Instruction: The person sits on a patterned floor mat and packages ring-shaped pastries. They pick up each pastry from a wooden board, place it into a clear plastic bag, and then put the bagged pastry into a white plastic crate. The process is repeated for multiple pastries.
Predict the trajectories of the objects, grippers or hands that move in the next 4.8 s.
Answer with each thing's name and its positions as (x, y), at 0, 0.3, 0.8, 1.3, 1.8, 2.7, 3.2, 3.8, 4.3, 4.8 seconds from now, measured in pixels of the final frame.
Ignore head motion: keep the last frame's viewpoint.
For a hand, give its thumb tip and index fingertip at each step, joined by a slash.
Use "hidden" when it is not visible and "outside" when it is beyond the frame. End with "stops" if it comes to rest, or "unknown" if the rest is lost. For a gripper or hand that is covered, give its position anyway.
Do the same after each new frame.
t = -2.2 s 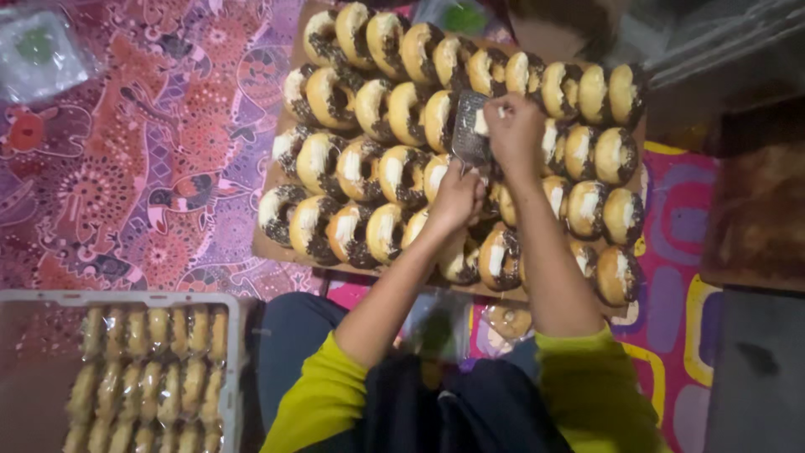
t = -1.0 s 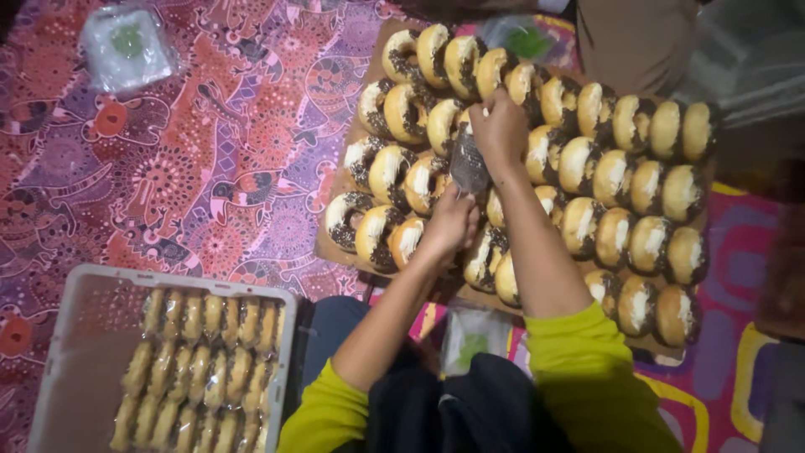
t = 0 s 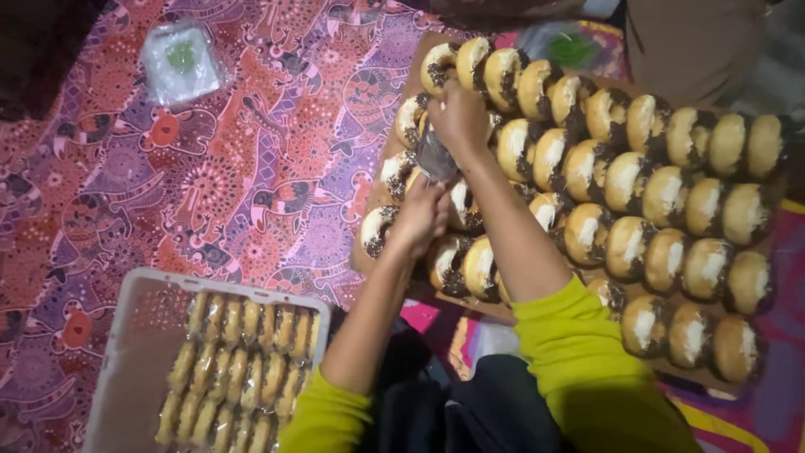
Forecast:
small metal hand grater: (435, 152) (403, 130) (392, 169) (630, 196) (739, 169) (707, 190) (658, 176) (592, 150) (560, 131) (538, 131)
left hand: (439, 186)/(446, 179) (405, 167)/(401, 174) (379, 210)/(379, 211) (605, 259)/(610, 232) (740, 198)/(738, 197) (696, 229)/(701, 223) (644, 215)/(649, 209) (585, 197)/(588, 185) (555, 178)/(557, 170) (533, 171)/(536, 161)
right hand: (433, 97)/(440, 97) (421, 79)/(424, 79) (415, 82)/(423, 78) (780, 114)/(771, 119) (737, 117)/(752, 120) (728, 103)/(741, 109) (675, 99)/(683, 101) (611, 80)/(615, 82) (571, 64)/(578, 67) (540, 61)/(549, 65)

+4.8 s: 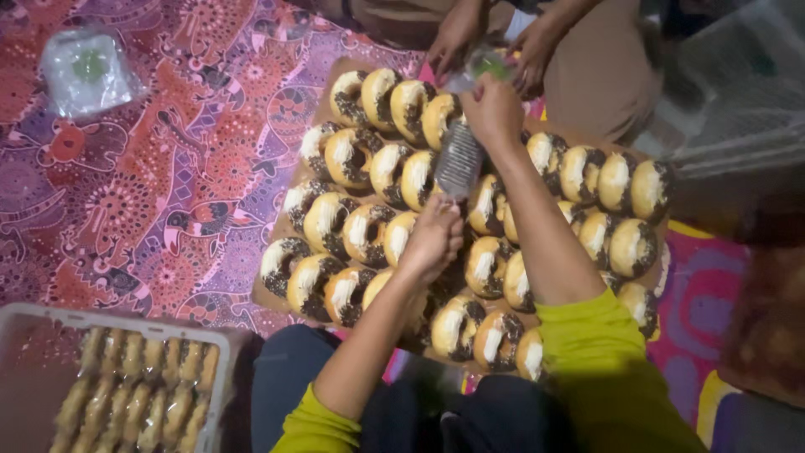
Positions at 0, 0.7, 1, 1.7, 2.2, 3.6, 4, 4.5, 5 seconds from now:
small metal hand grater: (459, 161) (426, 152) (451, 138) (451, 147) (450, 147) (384, 137) (436, 75) (386, 114) (384, 80)
small piece of cheese: hidden (485, 85) (480, 104) (458, 143) (458, 140) (449, 61) (442, 69) (447, 46) (421, 50)
left hand: (455, 201)/(458, 191) (424, 210)/(432, 197) (450, 181)/(453, 174) (446, 196)/(450, 188) (448, 199)/(449, 190) (379, 193)/(386, 182) (436, 115)/(438, 112) (384, 171)/(390, 156) (388, 132)/(392, 124)
right hand: (464, 90)/(474, 94) (483, 67)/(469, 70) (450, 93)/(475, 98) (456, 158)/(455, 138) (454, 157)/(459, 122) (455, 63)/(454, 48) (451, 70)/(444, 60) (448, 48)/(448, 35) (398, 59)/(394, 53)

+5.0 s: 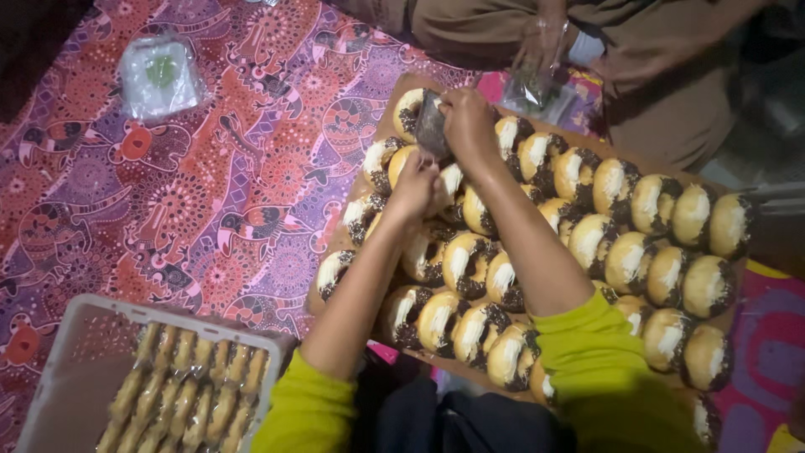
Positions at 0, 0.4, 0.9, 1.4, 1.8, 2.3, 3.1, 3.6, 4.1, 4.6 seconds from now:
small metal hand grater: (431, 125) (438, 107) (380, 127) (404, 118) (408, 101) (419, 115) (422, 114) (421, 117) (421, 117) (410, 115)
small piece of cheese: (468, 97) (448, 100) (463, 74) (436, 82) (414, 88) hidden hidden hidden hidden hidden
left hand: (434, 174)/(437, 166) (443, 152)/(443, 150) (382, 185)/(389, 167) (404, 157)/(404, 153) (406, 133)/(413, 128) (412, 140)/(415, 140) (406, 144)/(414, 129) (408, 145)/(414, 138) (404, 150)/(412, 132) (389, 157)/(393, 152)
right hand: (446, 105)/(442, 100) (458, 99)/(457, 93) (467, 79)/(464, 70) (425, 107)/(405, 90) (422, 86)/(420, 79) (424, 101)/(419, 97) (423, 95)/(425, 88) (425, 94)/(425, 89) (425, 96)/(424, 91) (432, 77)/(436, 72)

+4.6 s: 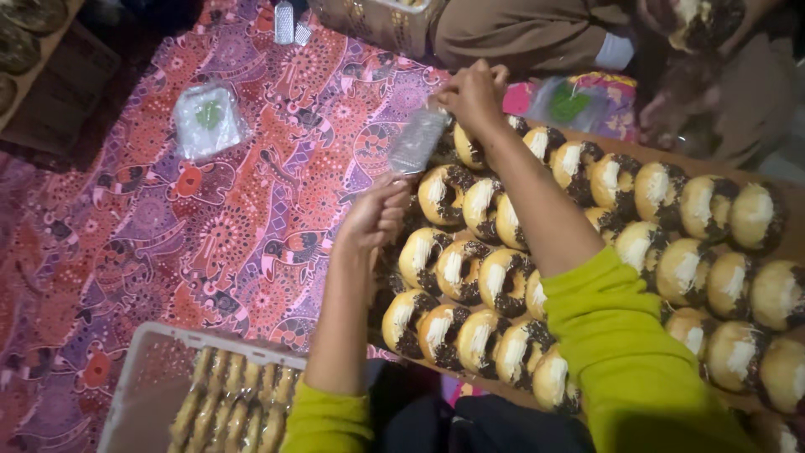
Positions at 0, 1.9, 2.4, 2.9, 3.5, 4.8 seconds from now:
doughnut with chocolate and cheese topping: (784, 440) (784, 440) (784, 440) (784, 440) outside outside
left hand: (400, 184)/(403, 179) outside outside/(503, 404) outside (460, 444)/(479, 430) outside

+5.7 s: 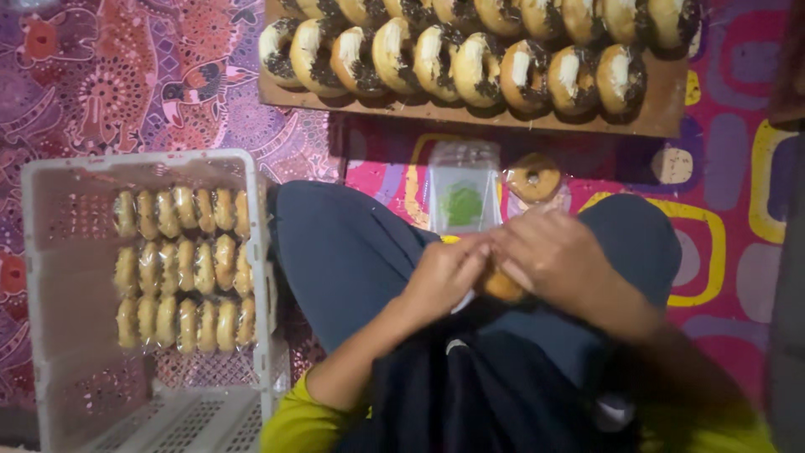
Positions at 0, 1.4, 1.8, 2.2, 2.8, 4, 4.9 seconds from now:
doughnut with chocolate and cheese topping: (503, 279) (434, 291) (338, 261) (528, 182) (490, 213) (193, 194) (284, 142)
clear plastic bag with green logo: (498, 274) (439, 287) (342, 256) (531, 181) (490, 211) (192, 195) (284, 142)
plastic-wrapped doughnut: (533, 177) (533, 177) (533, 177) (554, 178) (510, 200) (206, 205) (277, 163)
left hand: (483, 250)/(492, 240) (390, 250)/(404, 248) (312, 286)/(310, 286) (516, 169)/(511, 159) (479, 240)/(470, 175) (198, 184)/(180, 218) (389, 139)/(357, 114)
right hand: (504, 266)/(499, 245) (432, 258)/(426, 256) (367, 267)/(373, 263) (541, 172)/(565, 161) (520, 184)/(494, 183) (490, 243)/(468, 247) (732, 237)/(722, 227)

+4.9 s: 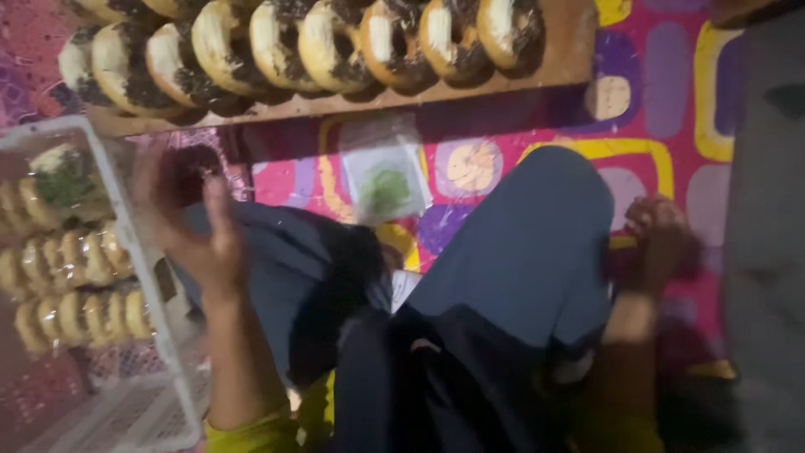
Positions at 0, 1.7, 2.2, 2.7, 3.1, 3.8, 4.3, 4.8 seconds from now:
clear plastic bag with green logo: (384, 174) (384, 174) (384, 174) (384, 174) (384, 174) (426, 186) (429, 197) (379, 214)
left hand: (216, 185)/(166, 164) (583, 245)/(599, 244) (517, 231)/(518, 221) (349, 223)/(342, 206) (422, 212)/(379, 183) (402, 188)/(397, 162) (397, 199)/(392, 188) (353, 209)/(374, 196)
right hand: (629, 210)/(622, 200) outside (496, 172)/(491, 170) (508, 185)/(508, 178) (449, 198)/(470, 176) (401, 181)/(410, 171) (442, 253)/(430, 224) (542, 71)/(628, 35)

